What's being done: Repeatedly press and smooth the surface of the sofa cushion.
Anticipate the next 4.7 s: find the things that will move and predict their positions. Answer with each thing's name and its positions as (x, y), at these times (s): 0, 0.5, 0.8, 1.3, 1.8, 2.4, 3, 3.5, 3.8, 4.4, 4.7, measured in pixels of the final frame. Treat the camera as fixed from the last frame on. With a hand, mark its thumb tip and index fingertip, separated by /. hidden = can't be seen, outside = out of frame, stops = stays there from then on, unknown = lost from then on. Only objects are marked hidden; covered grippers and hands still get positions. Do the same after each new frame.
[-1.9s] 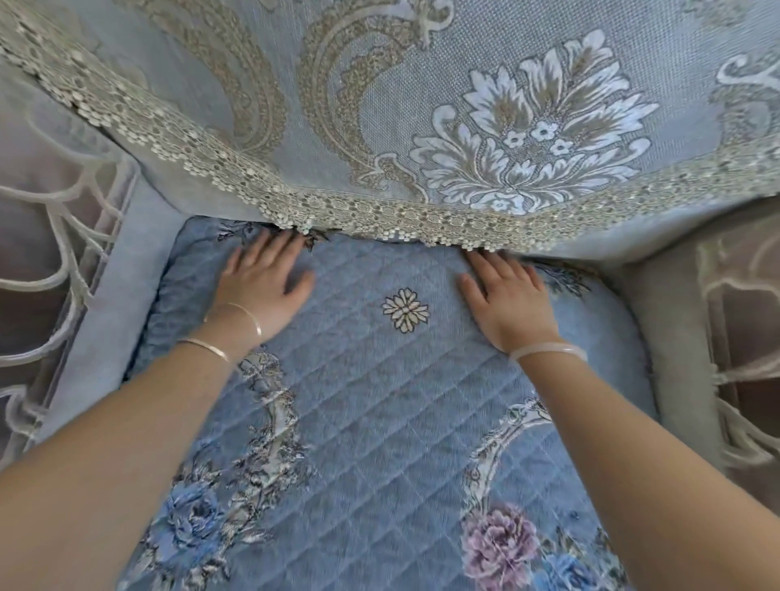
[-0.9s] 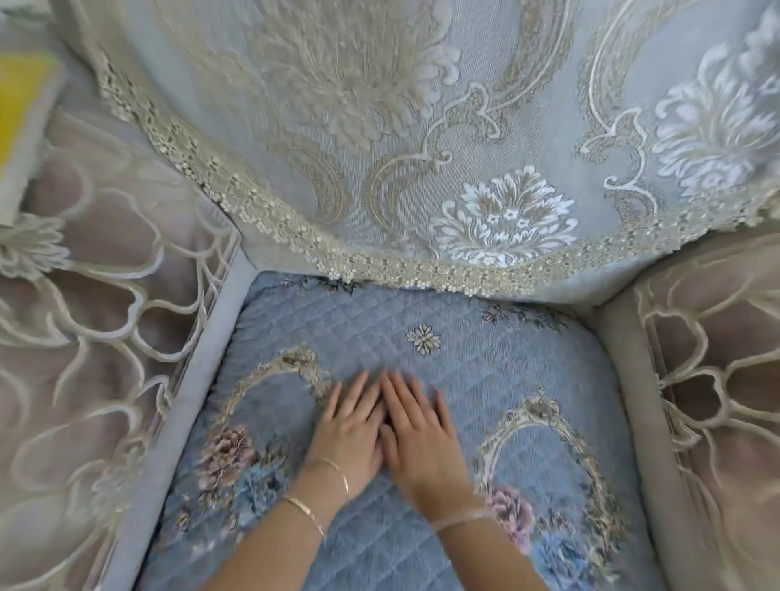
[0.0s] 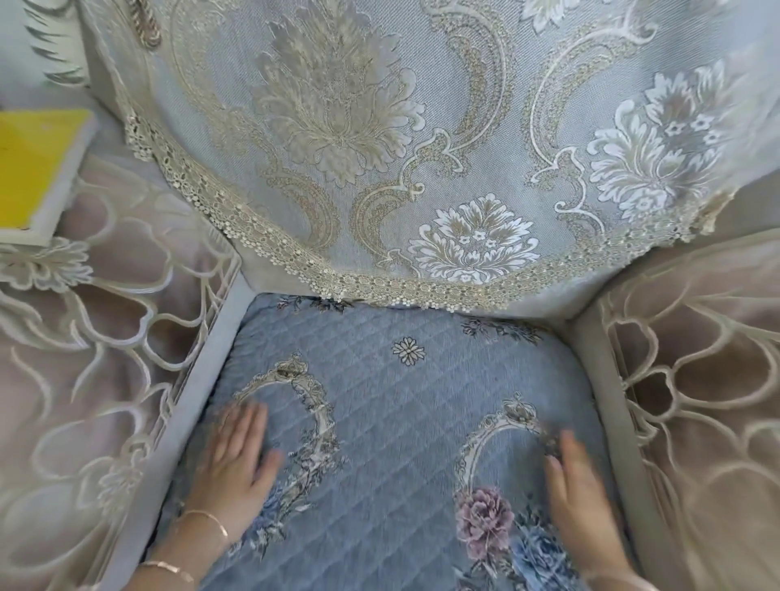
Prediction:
left hand: (281, 448)/(260, 398) (380, 541)/(379, 472) (321, 507)/(321, 453) (283, 542)/(279, 472) outside/(370, 563) outside/(231, 552) outside outside outside outside outside
right hand: (539, 457)/(550, 425) (397, 519)/(399, 471) (524, 532)/(534, 478) (525, 563)/(541, 502) outside/(389, 565) outside outside outside outside outside outside

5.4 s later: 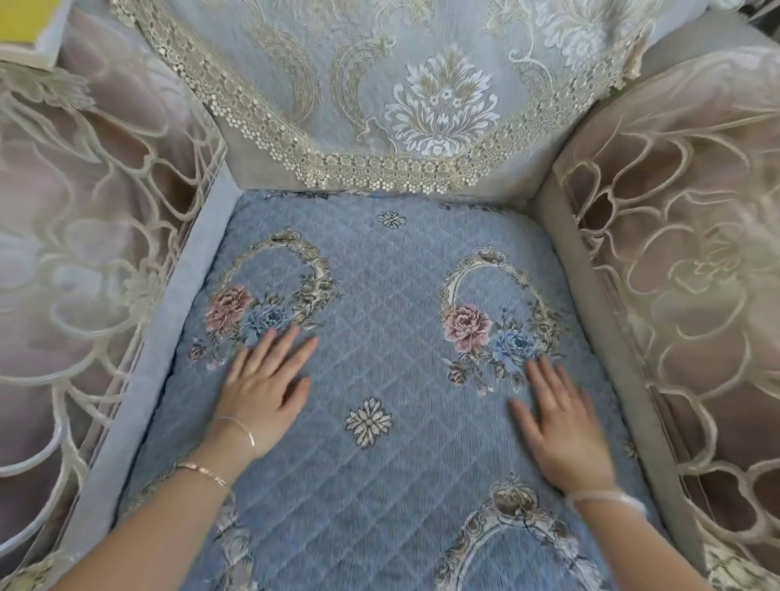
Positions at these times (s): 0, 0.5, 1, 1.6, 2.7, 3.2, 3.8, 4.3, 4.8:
left hand: (300, 375)/(304, 331) (269, 311)/(260, 276) (361, 262)/(364, 238) (251, 261)/(239, 244) (350, 194)/(351, 186) (312, 206)/(304, 193) (294, 283)/(278, 268) (355, 233)/(354, 207) (343, 352)/(365, 323)
right hand: (521, 399)/(540, 357) (508, 346)/(525, 317) (368, 291)/(370, 256) (532, 286)/(551, 275) (450, 199)/(458, 194) (504, 225)/(519, 225) (491, 290)/(506, 269) (446, 231)/(451, 208) (424, 358)/(415, 316)

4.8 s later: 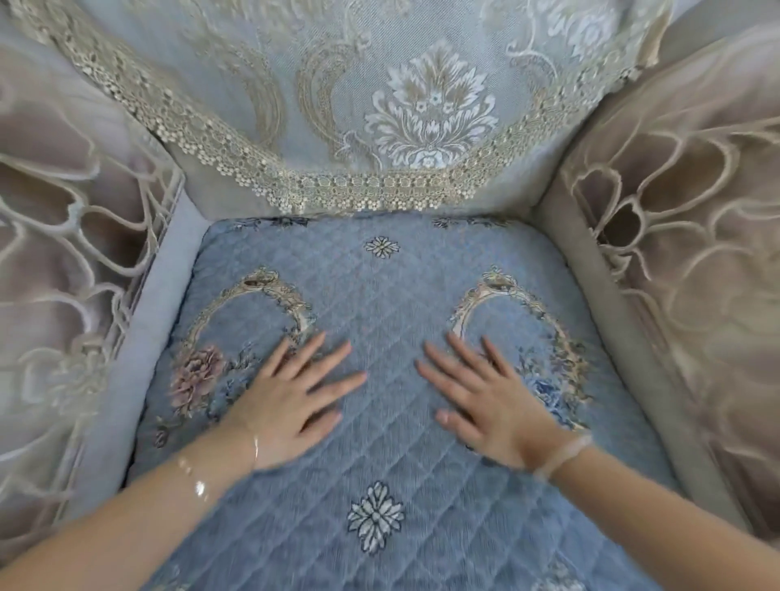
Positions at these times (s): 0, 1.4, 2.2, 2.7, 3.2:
left hand: (340, 422)/(364, 381) (245, 343)/(231, 311) unknown
right hand: (437, 421)/(422, 368) (541, 336)/(553, 309) (294, 468)/(274, 418) (585, 466)/(584, 413) outside/(411, 588)

